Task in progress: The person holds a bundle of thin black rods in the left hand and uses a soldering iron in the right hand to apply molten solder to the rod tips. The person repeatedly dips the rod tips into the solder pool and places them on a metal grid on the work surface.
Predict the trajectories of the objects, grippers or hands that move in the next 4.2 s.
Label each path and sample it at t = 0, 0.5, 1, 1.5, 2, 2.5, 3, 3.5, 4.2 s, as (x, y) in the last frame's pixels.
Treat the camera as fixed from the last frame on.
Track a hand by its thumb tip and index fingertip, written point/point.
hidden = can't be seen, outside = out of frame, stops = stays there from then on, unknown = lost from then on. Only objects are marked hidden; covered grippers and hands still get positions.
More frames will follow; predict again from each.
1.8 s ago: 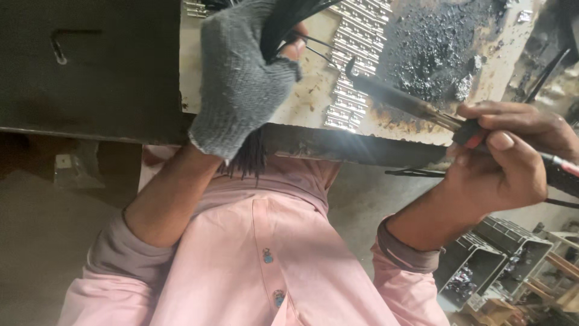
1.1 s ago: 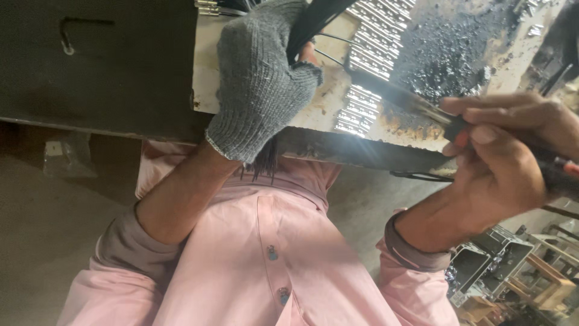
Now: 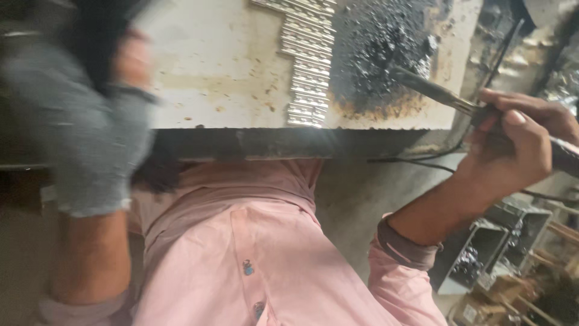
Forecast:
bundle of thin black wires with metal terminals: (95, 59) (212, 35) (229, 34) (230, 30) (161, 35) (192, 53) (228, 19) (236, 14) (236, 13)
black and red soldering iron: (485, 118) (436, 103) (403, 85) (417, 86) (490, 120) (490, 121) (430, 87) (408, 65) (492, 80)
left hand: (134, 44)/(138, 37) (244, 32)/(242, 25) (238, 37)/(232, 34) (244, 38)/(230, 21) (182, 42)/(195, 35) (223, 51)/(221, 46) (254, 16)/(250, 5) (250, 19)/(238, 8) (246, 19)/(238, 7)
right hand: (525, 121)/(511, 118) (473, 99)/(459, 107) (438, 70)/(427, 70) (464, 78)/(453, 73) (525, 121)/(514, 115) (528, 123)/(506, 127) (470, 80)/(452, 84) (449, 59)/(436, 62) (528, 77)/(504, 69)

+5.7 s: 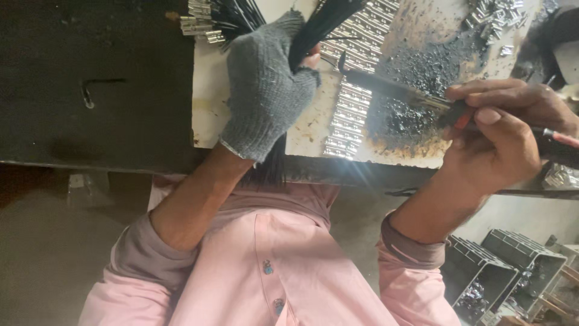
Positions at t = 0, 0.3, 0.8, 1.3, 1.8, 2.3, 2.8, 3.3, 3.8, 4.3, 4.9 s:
bundle of thin black wires with metal terminals: (300, 51) (303, 52) (305, 52) (156, 49) (248, 154) (283, 162) (290, 164) (292, 161) (270, 159) (225, 139) (260, 143)
black and red soldering iron: (458, 115) (448, 111) (544, 141) (505, 174) (501, 163) (483, 202) (424, 210) (429, 206) (515, 185) (509, 169) (549, 167)
left hand: (315, 51)/(309, 48) (315, 57)/(307, 38) (315, 58)/(311, 46) (209, 51)/(218, 35) (275, 138)/(276, 129) (296, 155)/(298, 150) (295, 167)/(297, 151) (294, 163)/(297, 149) (275, 155)/(278, 152) (250, 128)/(243, 122) (289, 132)/(280, 132)
right hand: (497, 110)/(486, 114) (480, 93)/(473, 104) (566, 143)/(556, 133) (546, 180)/(527, 177) (542, 164)/(528, 167) (525, 214)/(510, 213) (457, 210)/(442, 215) (452, 200)/(454, 201) (555, 196)/(540, 187) (545, 173)/(533, 167) outside

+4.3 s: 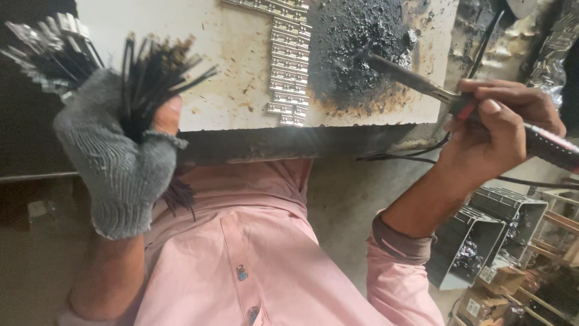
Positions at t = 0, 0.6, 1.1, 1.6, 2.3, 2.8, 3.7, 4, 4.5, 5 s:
bundle of thin black wires with metal terminals: (138, 118) (181, 116) (182, 114) (174, 116) (185, 113) (193, 112) (188, 120) (215, 134) (229, 128) (233, 127)
black and red soldering iron: (464, 106) (505, 98) (486, 80) (498, 79) (499, 68) (496, 59) (493, 65) (477, 121) (385, 171) (381, 173)
left hand: (165, 100)/(159, 96) (212, 98)/(205, 102) (209, 102)/(200, 100) (198, 105)/(195, 99) (203, 108)/(202, 98) (223, 95)/(215, 99) (224, 103)/(217, 95) (235, 123)/(233, 114) (238, 125)/(231, 116) (239, 129)/(235, 114)
right hand: (500, 102)/(488, 99) (548, 97)/(535, 91) (525, 72)/(515, 69) (541, 68)/(525, 68) (543, 62)/(525, 64) (543, 48)/(526, 56) (527, 64)/(511, 62) (514, 120)/(501, 119) (396, 154)/(403, 164) (407, 161)/(405, 154)

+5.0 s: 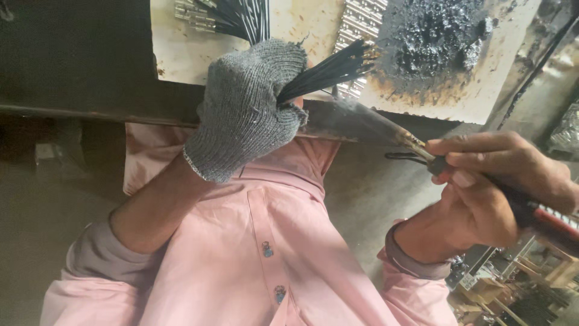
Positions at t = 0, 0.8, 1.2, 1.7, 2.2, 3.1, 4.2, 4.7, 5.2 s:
bundle of thin black wires with metal terminals: (289, 92) (90, 25) (223, 84) (303, 100) (310, 97) (182, 78) (271, 80) (278, 78) (277, 67)
black and red soldering iron: (441, 167) (565, 91) (568, 98) (461, 176) (452, 172) (558, 100) (458, 152) (446, 143) (415, 152)
left hand: (294, 96)/(296, 78) (156, 19)/(156, 17) (259, 74)/(254, 68) (315, 95)/(313, 94) (317, 107)/(322, 85) (230, 68)/(223, 61) (289, 69)/(288, 59) (288, 77)/(294, 51) (289, 77)/(289, 41)
right hand: (475, 157)/(474, 150) outside outside (499, 189)/(492, 188) (485, 171)/(485, 179) outside (500, 150)/(503, 154) (478, 139)/(472, 146) (444, 142)/(444, 137)

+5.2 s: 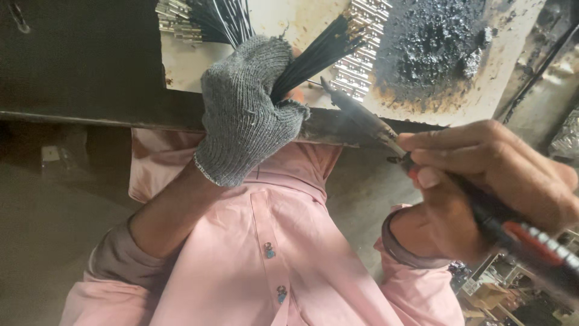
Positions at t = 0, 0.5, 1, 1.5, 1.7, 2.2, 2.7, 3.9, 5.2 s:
bundle of thin black wires with metal terminals: (284, 85) (283, 87) (176, 68) (291, 100) (299, 101) (305, 99) (309, 99) (315, 106) (336, 106)
black and red soldering iron: (415, 167) (571, 157) (561, 93) (508, 157) (466, 171) (451, 163) (545, 162) (475, 180) (524, 160)
left hand: (295, 94)/(295, 61) (294, 88)/(285, 80) (201, 58)/(204, 48) (305, 98)/(296, 97) (311, 106)/(309, 88) (313, 111)/(309, 89) (313, 110)/(312, 87) (341, 101)/(325, 106) (345, 119)/(349, 88)
right hand: (442, 158)/(442, 154) outside outside (552, 165)/(539, 164) (490, 167)/(491, 174) (493, 158)/(485, 153) (572, 173)/(566, 170) (518, 186)/(511, 190) (559, 163)/(551, 163)

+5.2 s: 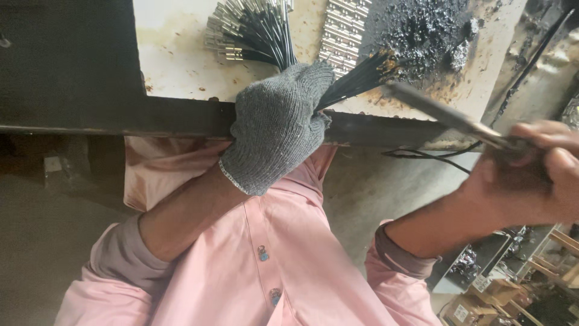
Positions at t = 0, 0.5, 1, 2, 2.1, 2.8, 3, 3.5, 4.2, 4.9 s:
bundle of thin black wires with metal terminals: (317, 100) (88, 26) (243, 88) (301, 76) (301, 76) (276, 77) (113, 36) (224, 67) (224, 65) (227, 72)
black and red soldering iron: (518, 149) (549, 79) (523, 125) (411, 161) (409, 158) (542, 113) (543, 86) (565, 71) (567, 52) outside
left hand: (327, 113)/(328, 80) (151, 17)/(148, 7) (265, 77)/(251, 75) (304, 93)/(298, 66) (305, 91)/(299, 65) (290, 76)/(281, 65) (159, 32)/(164, 22) (240, 53)/(241, 52) (243, 60)/(238, 45) (245, 67)/(243, 55)
right hand: (554, 150)/(545, 151) outside (568, 134)/(554, 134) (435, 145)/(433, 152) (444, 145)/(436, 151) outside/(576, 114) outside/(577, 83) outside outside outside

